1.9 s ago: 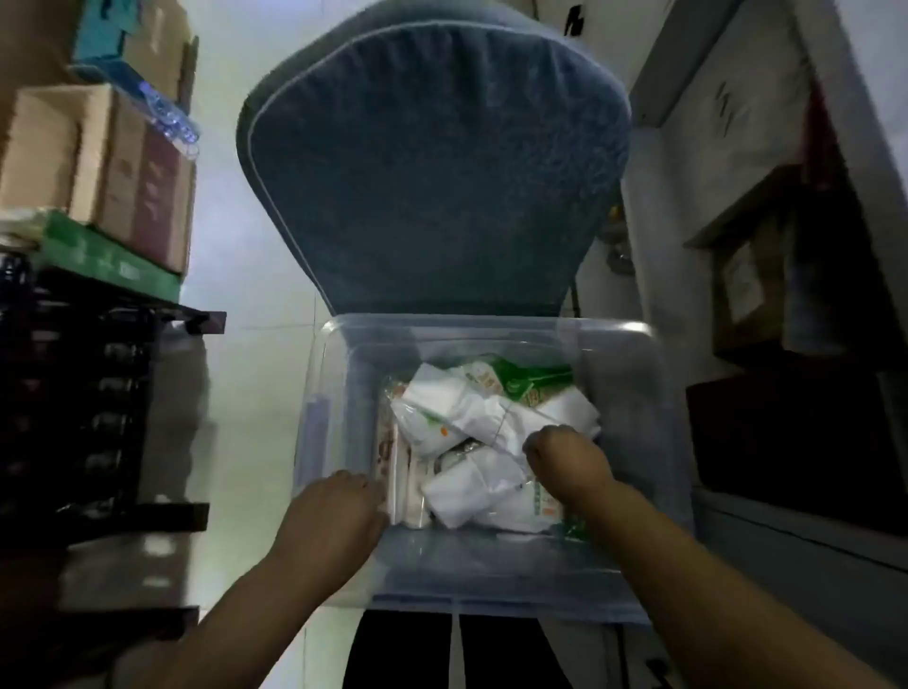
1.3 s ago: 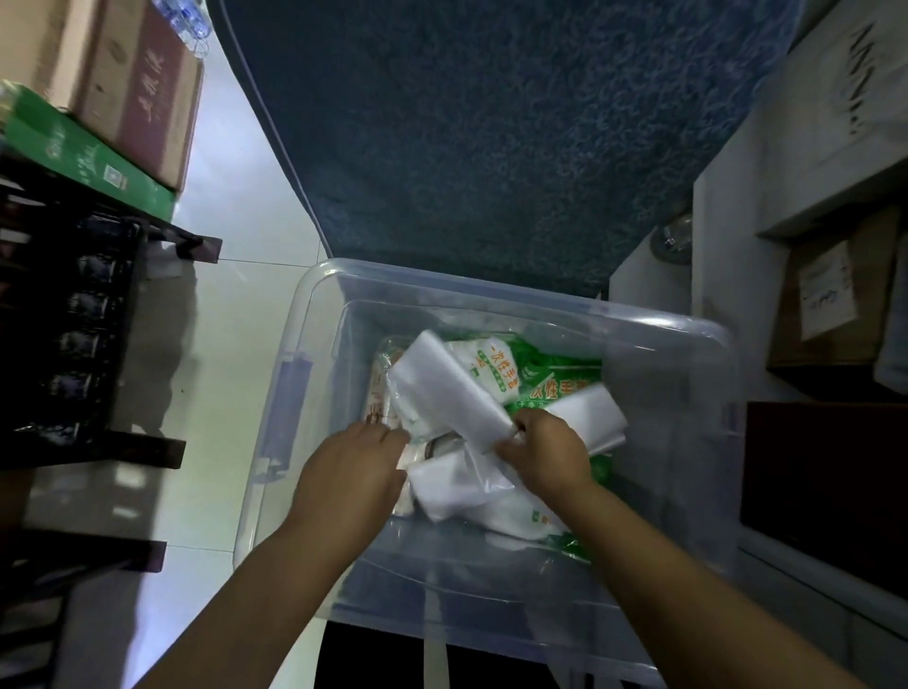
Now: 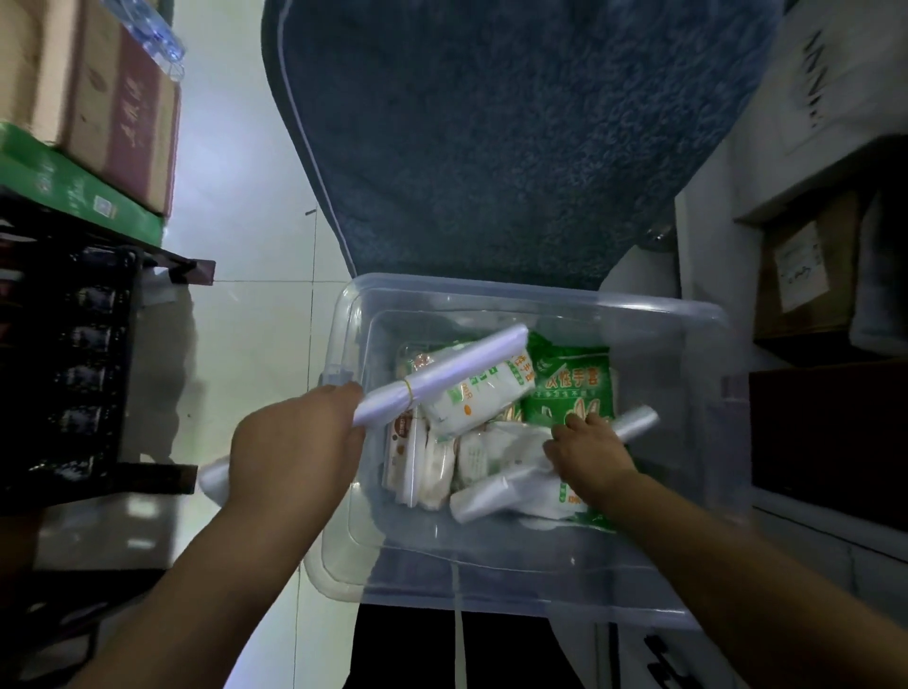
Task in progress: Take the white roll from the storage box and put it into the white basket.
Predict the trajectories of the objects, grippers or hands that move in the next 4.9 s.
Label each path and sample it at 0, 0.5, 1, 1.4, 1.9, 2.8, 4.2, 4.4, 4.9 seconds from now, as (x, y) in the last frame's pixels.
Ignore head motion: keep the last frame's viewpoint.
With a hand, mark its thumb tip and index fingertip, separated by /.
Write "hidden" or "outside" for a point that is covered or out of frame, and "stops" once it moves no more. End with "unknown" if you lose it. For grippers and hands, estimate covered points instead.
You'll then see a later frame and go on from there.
white roll of bags with rubber band: (369, 408) (546, 356) hidden hidden outside outside stops
white roll of bags: (546, 469) (815, 555) hidden hidden hidden hidden hidden hidden hidden
left hand: (362, 410)/(354, 412) (513, 358)/(489, 377) unknown
right hand: (562, 458)/(555, 449) (795, 612)/(823, 604) unknown

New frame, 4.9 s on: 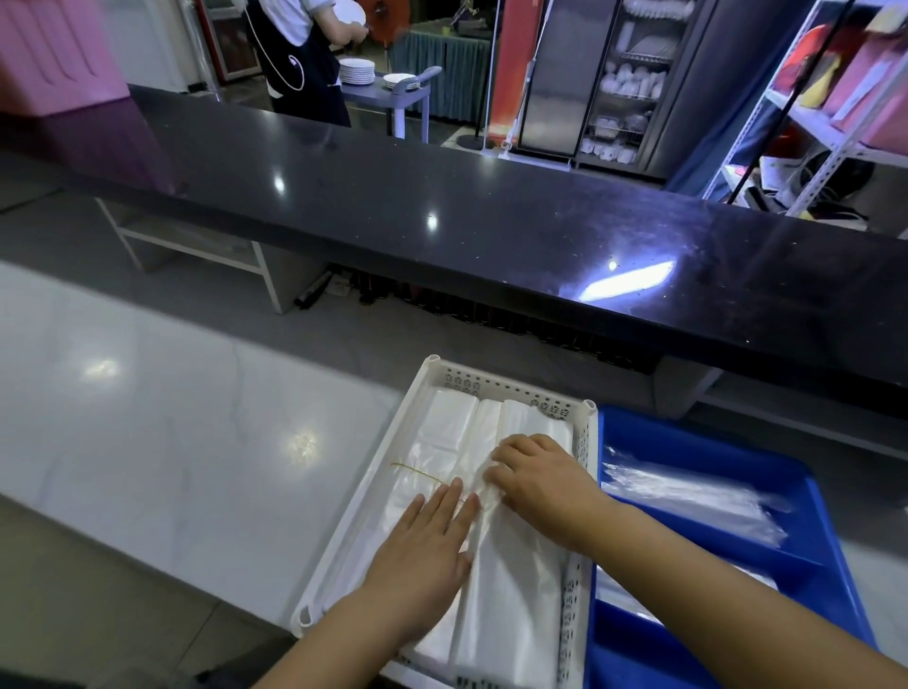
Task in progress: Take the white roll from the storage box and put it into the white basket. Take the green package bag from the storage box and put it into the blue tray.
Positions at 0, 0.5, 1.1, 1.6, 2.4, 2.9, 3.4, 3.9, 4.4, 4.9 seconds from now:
white roll of bags: (472, 469) (462, 496) (454, 491) (464, 487) stops
left hand: (470, 535)/(475, 479) (472, 620)/(508, 549) (471, 609)/(475, 538) outside outside outside outside outside outside outside
right hand: (507, 497)/(487, 476) (502, 444)/(500, 427) (495, 452)/(472, 438) (233, 622)/(217, 615) outside outside outside outside outside outside

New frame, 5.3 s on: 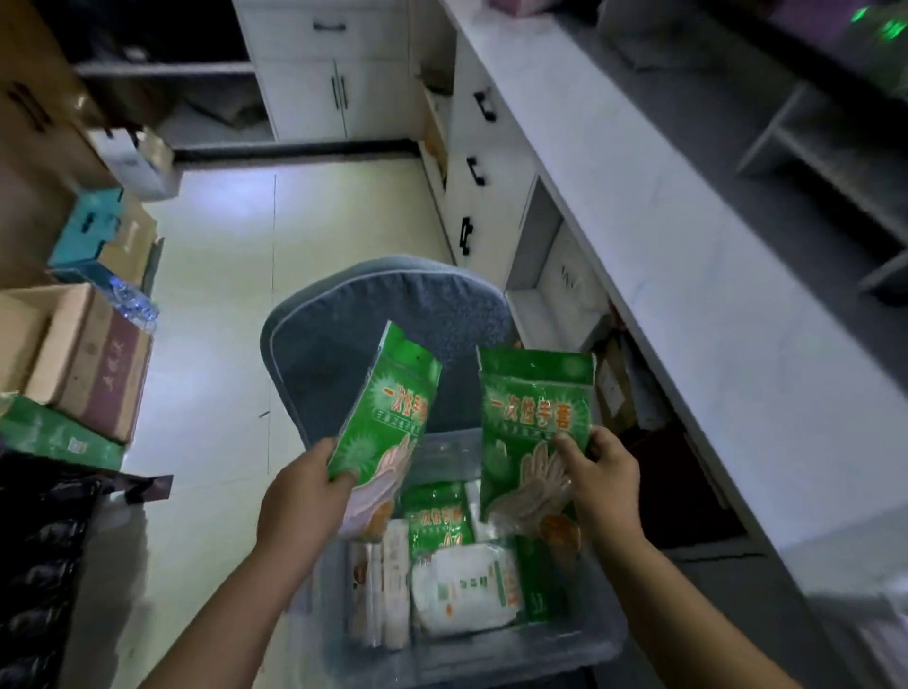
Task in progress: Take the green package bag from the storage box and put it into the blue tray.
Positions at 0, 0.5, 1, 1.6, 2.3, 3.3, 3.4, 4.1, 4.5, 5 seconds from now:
green pack of disposable gloves: (383, 426) (566, 436) outside outside hidden outside outside outside outside outside
green pack of disposable gloves: (535, 438) (681, 480) outside outside hidden outside outside outside outside outside
left hand: (344, 470)/(347, 455) (493, 452)/(501, 433) (846, 610)/(882, 502) outside outside outside outside outside outside outside
right hand: (554, 436)/(557, 443) (688, 445)/(664, 449) outside outside unknown

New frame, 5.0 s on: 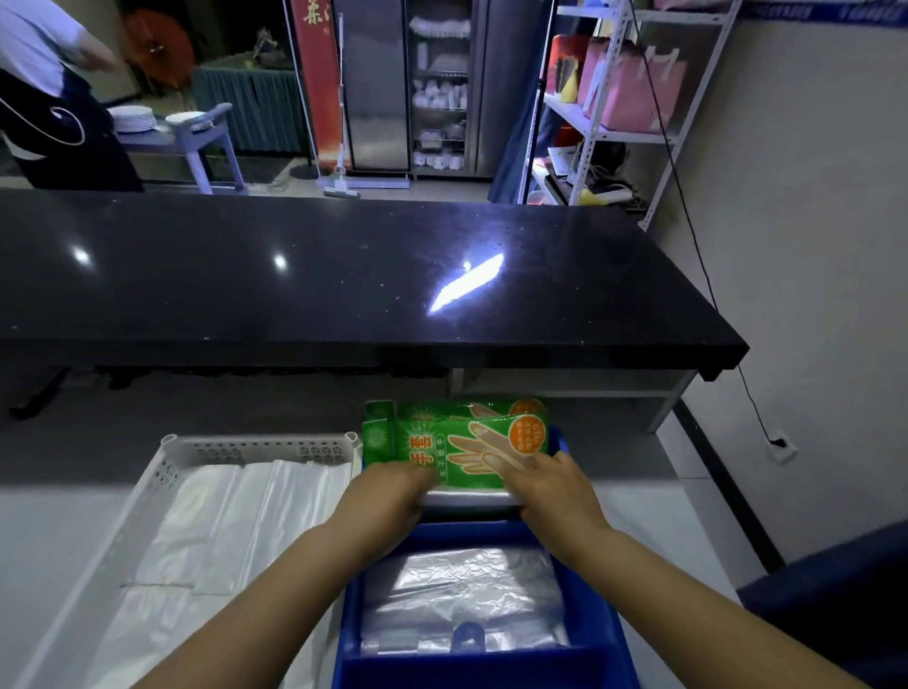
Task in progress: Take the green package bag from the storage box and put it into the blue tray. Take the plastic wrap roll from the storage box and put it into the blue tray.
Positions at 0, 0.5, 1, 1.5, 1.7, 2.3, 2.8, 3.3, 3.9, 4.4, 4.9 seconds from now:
left hand: (412, 500)/(430, 486) (434, 499)/(443, 499) (395, 447)/(402, 427) (405, 406)/(413, 399) (401, 407)/(412, 387) (200, 648)/(211, 629) outside unknown
right hand: (540, 495)/(488, 452) (511, 491)/(493, 458) (526, 453)/(527, 444) (522, 418)/(518, 416) (522, 422)/(517, 413) (399, 541)/(395, 546) outside outside outside outside outside

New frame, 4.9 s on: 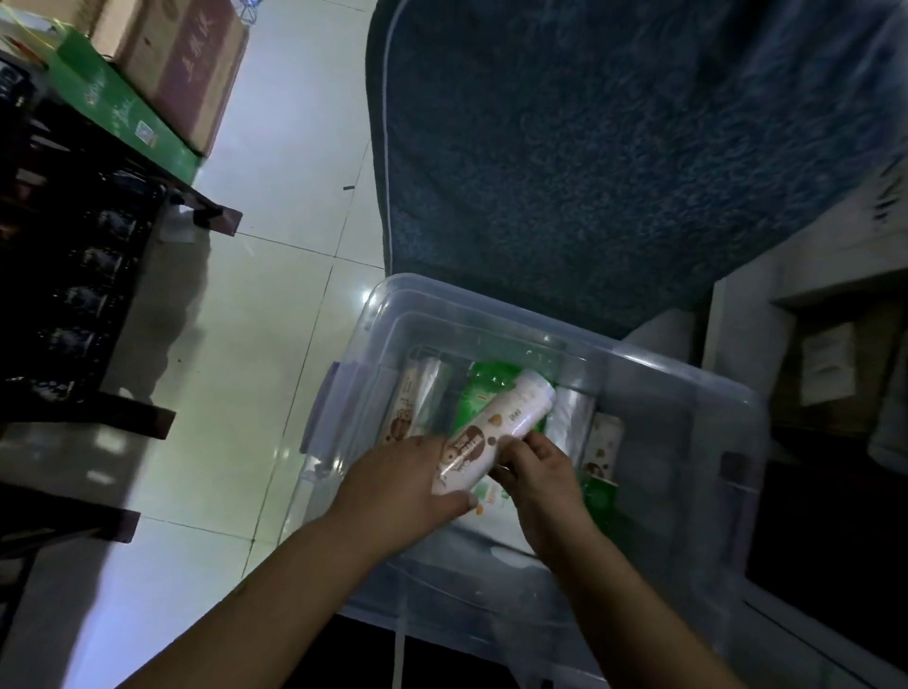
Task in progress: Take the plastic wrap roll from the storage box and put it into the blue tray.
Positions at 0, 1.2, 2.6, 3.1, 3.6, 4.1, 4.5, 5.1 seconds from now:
plastic wrap roll with bear label: (491, 433) (479, 447) outside hidden hidden hidden hidden outside
right hand: (497, 440)/(487, 436) (601, 444)/(598, 429) unknown

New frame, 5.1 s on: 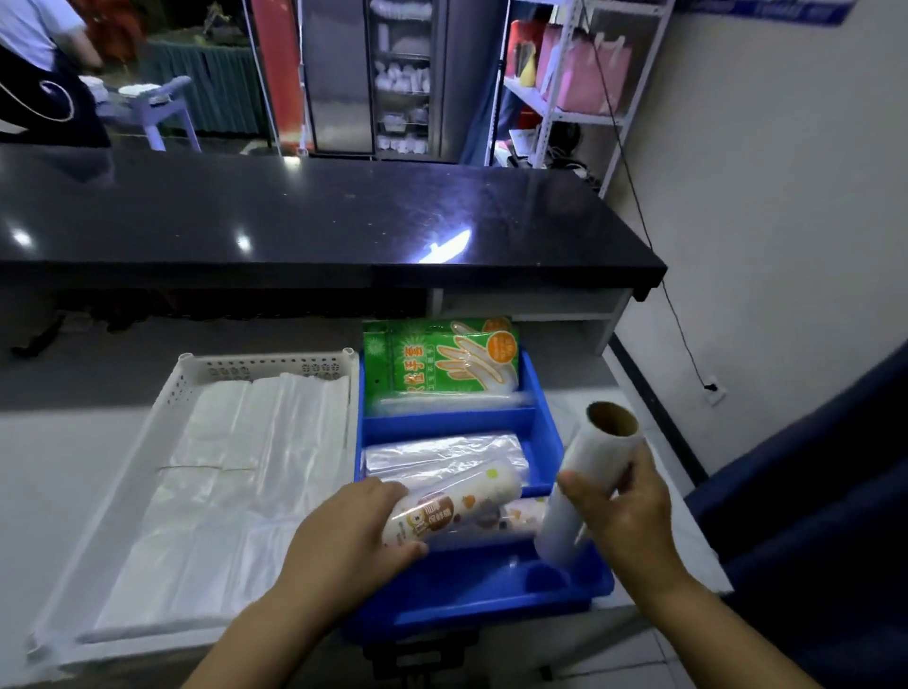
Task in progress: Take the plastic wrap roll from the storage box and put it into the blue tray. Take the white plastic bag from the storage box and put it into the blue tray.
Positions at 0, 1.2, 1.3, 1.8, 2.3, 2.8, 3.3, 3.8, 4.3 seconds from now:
plastic wrap roll with bear label: (447, 504) (464, 578) (464, 578) (464, 578) hidden hidden hidden hidden hidden
plain cling film roll: (585, 483) (490, 527) (490, 527) (485, 546) (485, 546) hidden hidden hidden hidden
left hand: (425, 547)/(413, 499) (327, 486)/(333, 498) (332, 501)/(338, 511) (343, 509)/(351, 515) outside unknown
right hand: (558, 488)/(586, 435) (435, 565)/(431, 497) (433, 565)/(429, 502) (452, 506)/(435, 465) outside outside outside outside outside

